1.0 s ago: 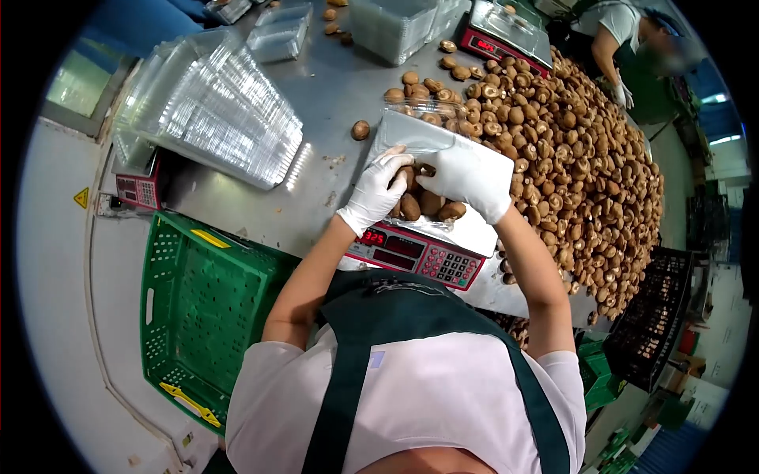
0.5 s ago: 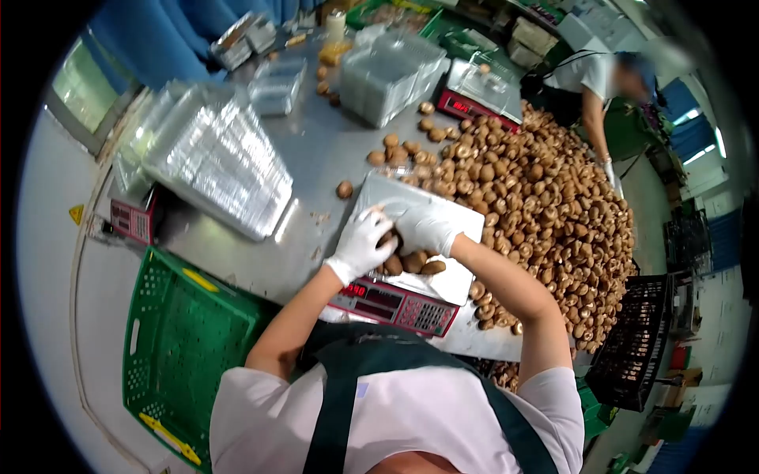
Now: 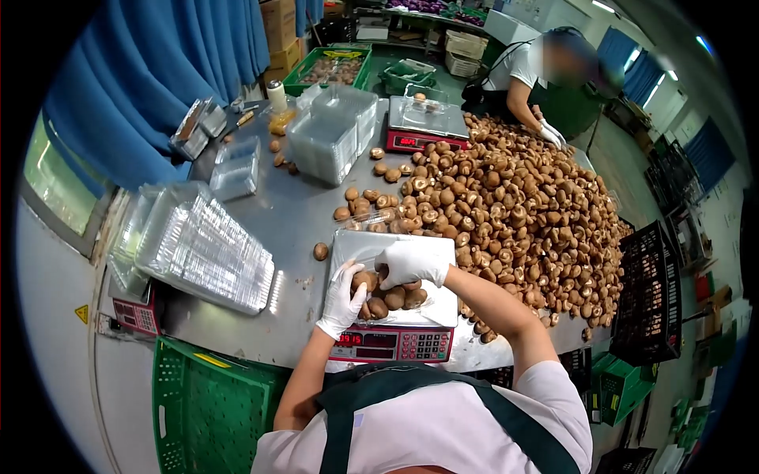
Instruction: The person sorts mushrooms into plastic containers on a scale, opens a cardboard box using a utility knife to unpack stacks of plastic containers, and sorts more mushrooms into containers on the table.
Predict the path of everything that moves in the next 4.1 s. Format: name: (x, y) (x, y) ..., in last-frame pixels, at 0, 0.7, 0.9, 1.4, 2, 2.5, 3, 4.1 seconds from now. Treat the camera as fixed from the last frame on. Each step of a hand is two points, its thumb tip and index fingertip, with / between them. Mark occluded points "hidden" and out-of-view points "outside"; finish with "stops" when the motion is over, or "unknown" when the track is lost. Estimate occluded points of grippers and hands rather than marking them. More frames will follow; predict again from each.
brown mushroom with pale stem: (383, 271) (465, 267) (488, 282) (568, 329) hidden hidden hidden hidden
round brown mushroom: hidden hidden hidden hidden hidden (521, 223) (531, 257) (503, 297)
left hand: (366, 288)/(359, 269) (395, 309)/(394, 286) (398, 307)/(397, 285) (412, 304)/(412, 285) (412, 293)/(412, 284) (435, 297)/(435, 288) (516, 278)/(511, 273) (512, 301)/(503, 286)
right hand: (388, 289)/(386, 274) (467, 270)/(467, 262) (485, 288)/(492, 274) (566, 331)/(570, 329) (555, 287)/(557, 283) (514, 226)/(526, 220) (529, 265)/(532, 249) (573, 196)/(577, 188)

